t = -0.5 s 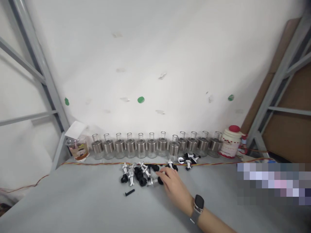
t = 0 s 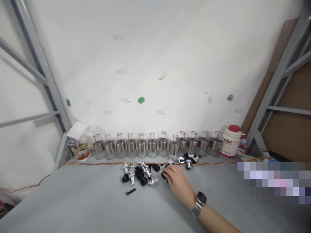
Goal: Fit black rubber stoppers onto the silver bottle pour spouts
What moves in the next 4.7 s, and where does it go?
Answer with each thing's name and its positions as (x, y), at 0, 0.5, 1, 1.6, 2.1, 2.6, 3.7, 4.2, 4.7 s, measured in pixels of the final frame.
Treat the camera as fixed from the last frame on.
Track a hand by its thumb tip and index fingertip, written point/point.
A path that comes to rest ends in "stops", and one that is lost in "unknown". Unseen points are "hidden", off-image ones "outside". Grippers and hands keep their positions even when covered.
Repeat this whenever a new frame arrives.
black rubber stopper with silver rim: (165, 175) (164, 174) (156, 181) (158, 177) (154, 179) (154, 176) (155, 178) (154, 176) (159, 180)
right hand: (165, 173)/(161, 171) (163, 169)/(161, 171) (159, 176)/(157, 178) (163, 175)/(159, 172) (162, 187)/(153, 178) (168, 177)/(160, 168) (157, 190)/(159, 190) (157, 189)/(158, 188) (159, 183)/(162, 184)

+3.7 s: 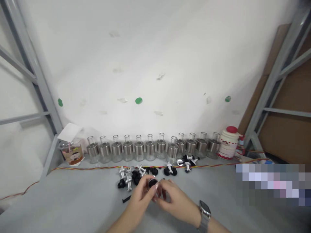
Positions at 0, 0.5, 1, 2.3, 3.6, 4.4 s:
black rubber stopper with silver rim: (153, 184) (153, 182) (158, 186) (158, 188) (144, 179) (144, 182)
left hand: (156, 185)/(156, 182) (154, 185)/(156, 178) (162, 194)/(161, 182) (154, 186)/(153, 200) (151, 180)/(149, 175) (151, 180)/(151, 180)
right hand: (156, 198)/(158, 197) (155, 196)/(157, 195) (157, 189)/(161, 191) (158, 179)/(160, 190) (172, 173)/(170, 164) (168, 181)/(166, 179)

